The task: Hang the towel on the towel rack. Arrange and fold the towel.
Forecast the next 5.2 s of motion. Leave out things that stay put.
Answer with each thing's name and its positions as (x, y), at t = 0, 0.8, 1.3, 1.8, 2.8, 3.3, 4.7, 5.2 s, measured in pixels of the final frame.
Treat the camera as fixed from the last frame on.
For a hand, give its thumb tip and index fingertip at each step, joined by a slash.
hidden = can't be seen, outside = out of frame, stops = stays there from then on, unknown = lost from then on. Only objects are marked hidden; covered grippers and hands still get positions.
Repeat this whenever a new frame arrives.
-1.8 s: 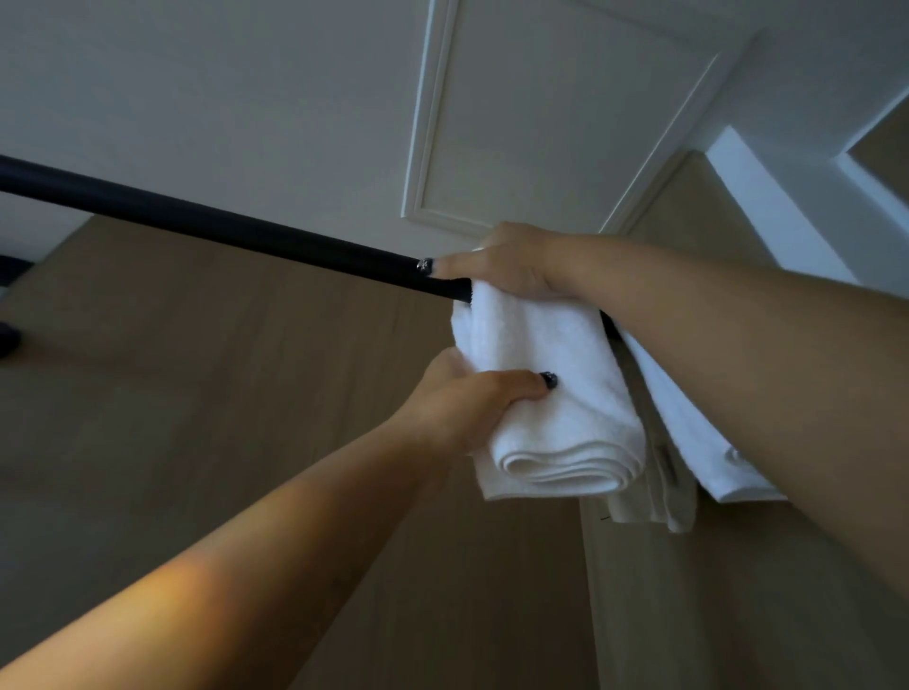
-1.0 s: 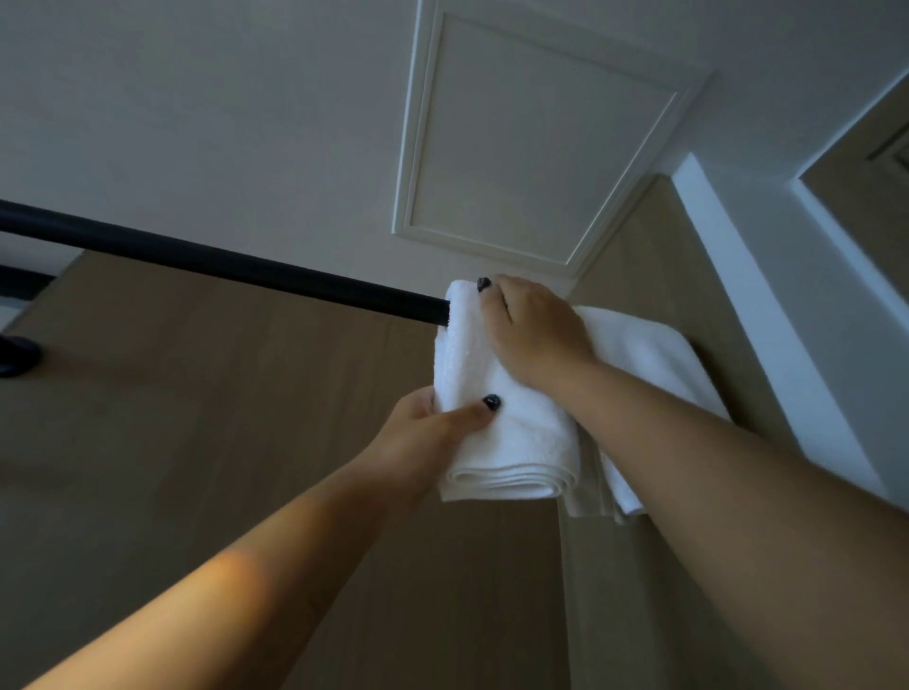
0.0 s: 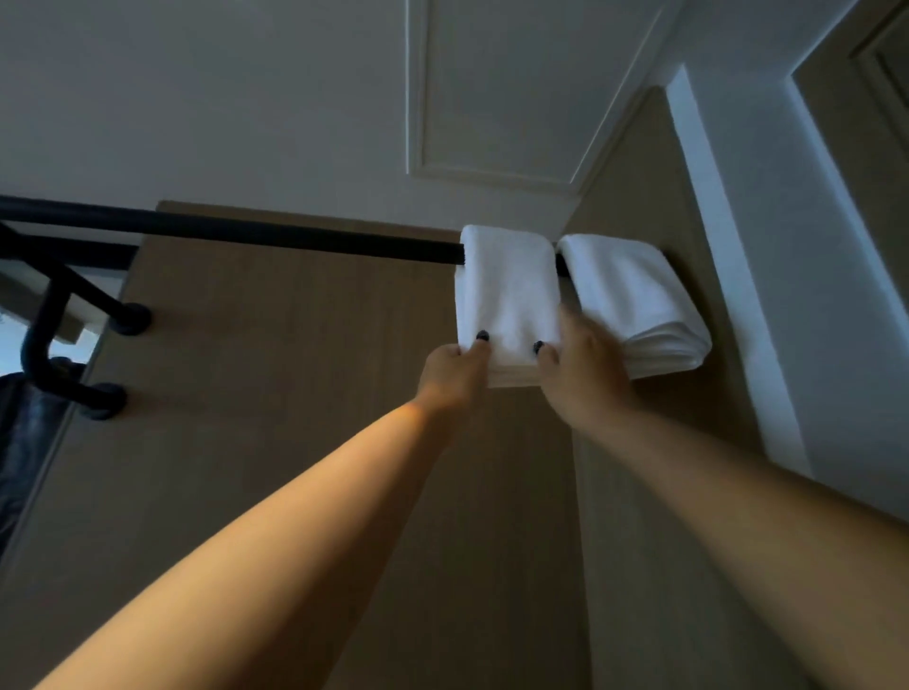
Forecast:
folded white towel: (507, 303) (523, 331) stops
left hand: (482, 332)/(490, 366) (362, 517)/(347, 444) outside/(150, 622) outside outside outside outside outside
right hand: (541, 342)/(548, 314) (446, 495)/(476, 398) outside/(399, 584) outside outside outside outside outside

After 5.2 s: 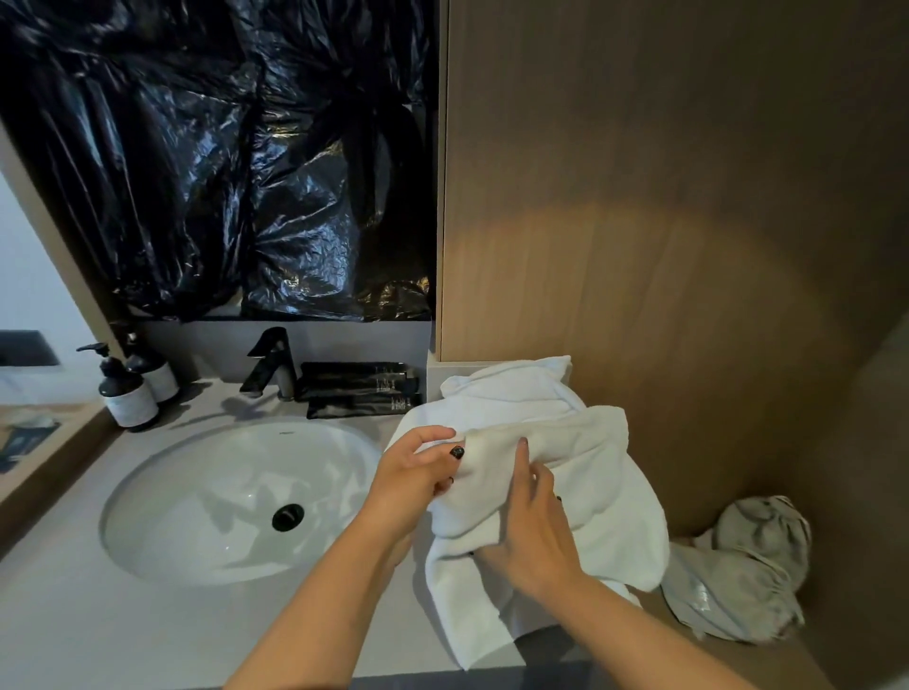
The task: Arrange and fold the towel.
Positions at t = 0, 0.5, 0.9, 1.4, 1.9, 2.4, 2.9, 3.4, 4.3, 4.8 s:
white hemmed towel: (547, 498) (543, 512) (586, 471) (593, 492) (566, 485) (663, 464) (704, 546) outside outside outside
left hand: (459, 460)/(458, 439) (450, 464)/(452, 430) (533, 428)/(490, 362) (542, 331)/(514, 360) (583, 299)/(575, 325) (532, 411)/(549, 419) (803, 368)/(807, 376) outside outside (785, 676)/outside
right hand: (455, 534)/(522, 438) (551, 439)/(529, 426) (589, 385)/(568, 367) (619, 358)/(621, 329) (660, 311)/(634, 318) (773, 271)/(756, 282) (775, 513)/(764, 467) outside/(908, 653) unknown

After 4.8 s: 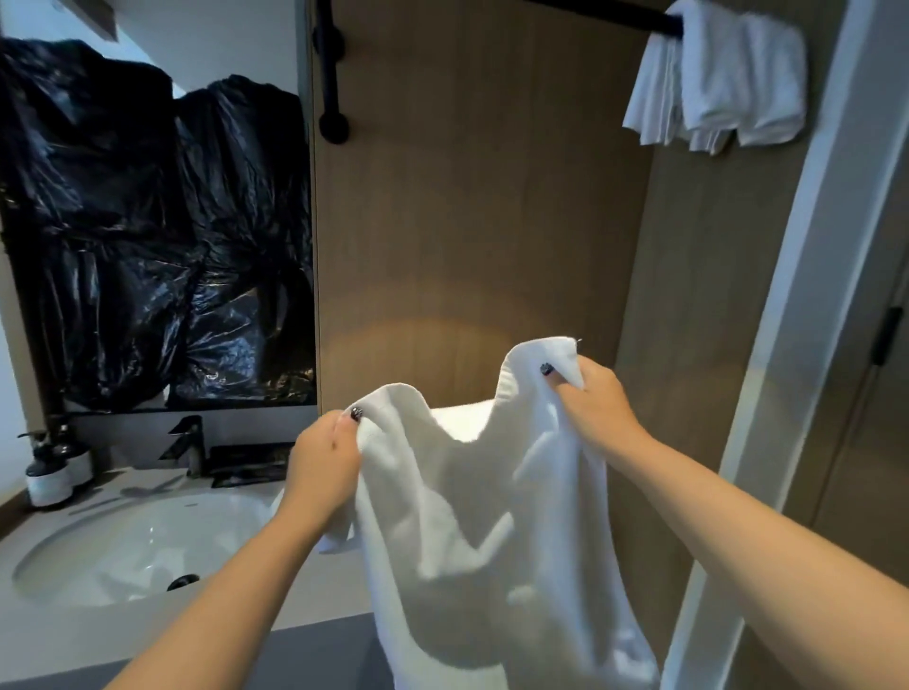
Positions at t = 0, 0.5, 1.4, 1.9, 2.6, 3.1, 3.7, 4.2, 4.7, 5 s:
white hemmed towel: (490, 534) (509, 539) (445, 584) (463, 656) outside outside outside outside outside outside
left hand: (345, 414)/(343, 451) (361, 452)/(360, 454) (316, 469)/(304, 505) (437, 494)/(452, 492) (406, 547)/(425, 579) (357, 541)/(350, 555) (489, 646)/(493, 648) (415, 615)/(423, 631) (463, 637)/(459, 652) (514, 658)/(507, 607)
right hand: (553, 377)/(544, 386) (659, 380)/(669, 397) (603, 433)/(604, 473) (465, 458)/(478, 519) (475, 588)/(494, 639) (486, 578)/(521, 619) (476, 557)/(506, 622) (529, 627)/(570, 681) (468, 568)/(522, 611) (500, 563)/(547, 613)

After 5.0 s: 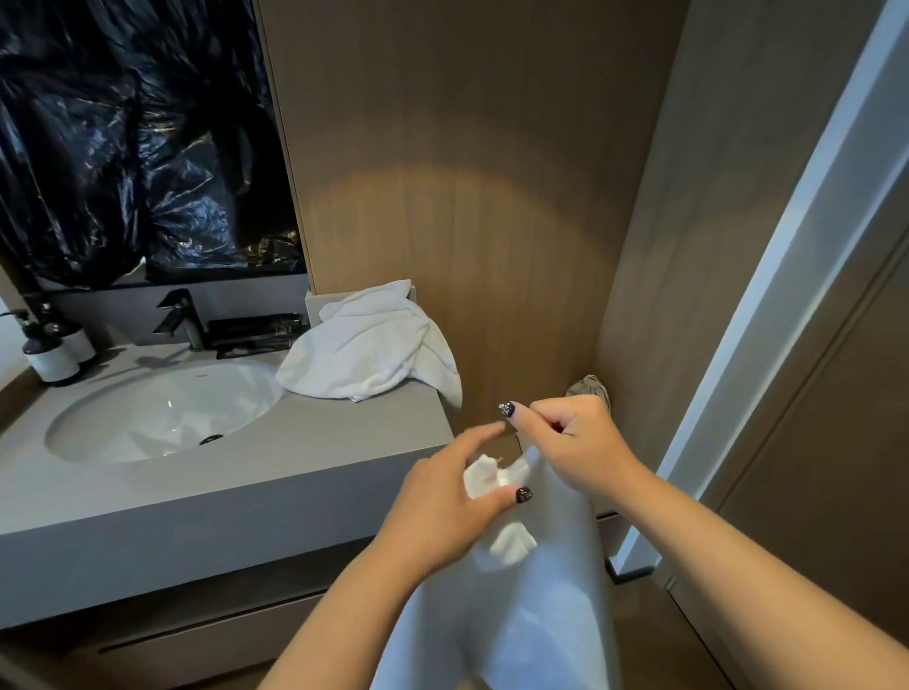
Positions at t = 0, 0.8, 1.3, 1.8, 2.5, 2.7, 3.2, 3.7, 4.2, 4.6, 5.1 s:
white hemmed towel: (511, 605) (514, 551) (518, 540) (492, 561) (470, 539) (495, 574) (443, 588) (449, 576) (456, 602) (458, 534) (471, 527)
left hand: (521, 486)/(514, 444) (433, 438)/(417, 455) (450, 455)/(435, 386) (451, 455)/(455, 456) (391, 436)/(369, 437) (408, 459)/(404, 454) (435, 464)/(446, 458) (429, 451)/(436, 431) (451, 466)/(433, 458) (453, 495)/(464, 484) (442, 479)/(450, 489)
right hand: (507, 404)/(556, 447) (562, 455)/(621, 442) (524, 432)/(570, 421) (525, 484)/(567, 456) (531, 447)/(522, 441) (495, 460)/(482, 448) (467, 460)/(467, 470) (448, 439)/(460, 448) (475, 458)/(475, 472) (479, 393)/(488, 407) (453, 400)/(464, 410)

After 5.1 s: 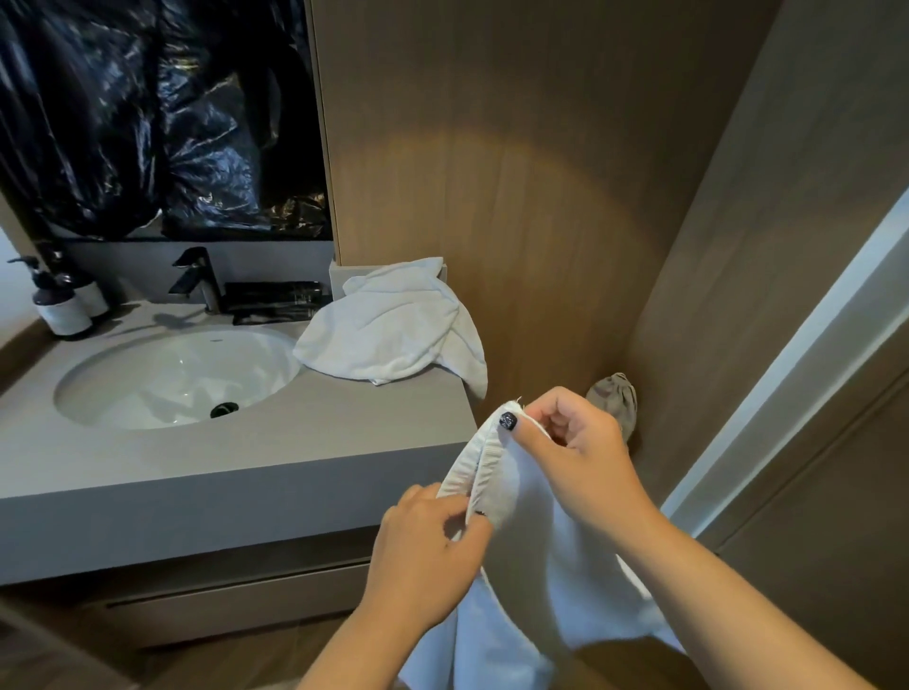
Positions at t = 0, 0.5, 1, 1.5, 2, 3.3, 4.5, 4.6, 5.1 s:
white hemmed towel: (518, 569) (532, 513) (612, 471) (607, 462) (544, 511) (358, 398) (368, 392) stops
left hand: (486, 507)/(488, 513) (435, 523)/(435, 524) (441, 472)/(428, 478) (405, 445)/(393, 465) (372, 471)/(302, 472) (235, 346)/(229, 348) (392, 345)/(398, 323) (420, 348)/(424, 319) (461, 365)/(449, 332)
right hand: (506, 418)/(519, 432) (608, 323)/(615, 341) (724, 251)/(723, 264) (769, 288)/(780, 314) (696, 341)/(692, 367) (469, 305)/(475, 307) (483, 338)/(495, 326) (501, 367)/(509, 360) (499, 443)/(500, 450)

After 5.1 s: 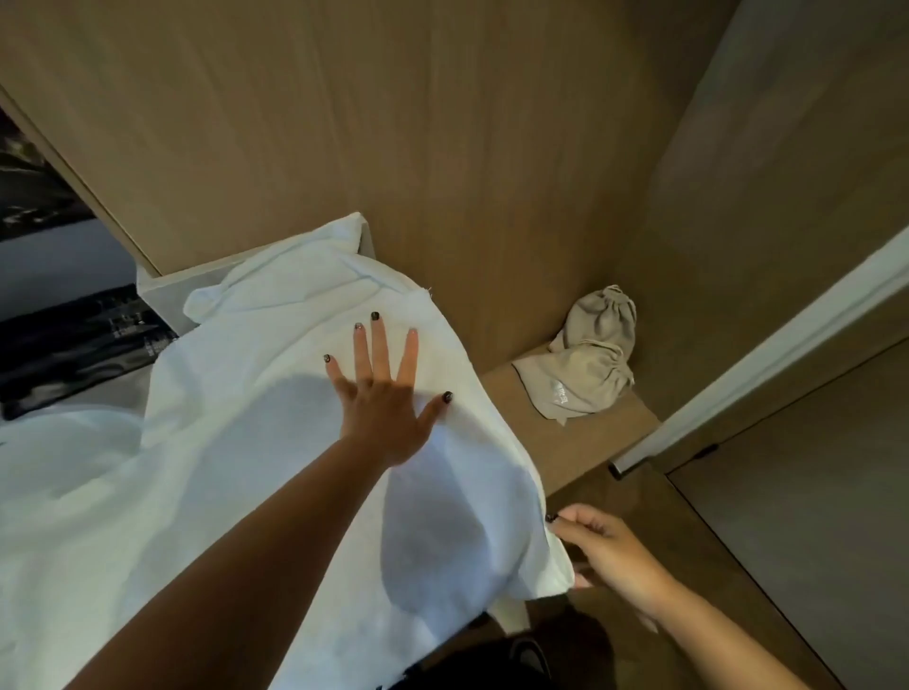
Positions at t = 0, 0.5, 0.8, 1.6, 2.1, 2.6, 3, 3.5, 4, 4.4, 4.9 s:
white hemmed towel: (313, 519) (364, 530) (376, 517) (425, 479) (507, 475) (514, 515) (387, 484) (332, 421) (330, 412) (346, 422) (368, 442)
left hand: (444, 397)/(406, 339) (449, 395)/(408, 326) (452, 355)/(414, 301) (409, 301)/(388, 306) (304, 317)/(323, 321) (125, 448)/(153, 473) outside (100, 372)/(106, 383) (291, 344)/(259, 307) (369, 289)/(373, 253) (387, 292)/(391, 251)
right hand: (546, 526)/(553, 542) (626, 490)/(621, 488) (583, 485)/(583, 482) (605, 448)/(608, 447) (682, 314)/(684, 307) (653, 242)/(659, 227) (505, 166)/(509, 165) (388, 223)/(372, 215) (329, 308)/(344, 247) (404, 276)/(411, 269) (453, 354)/(480, 356)

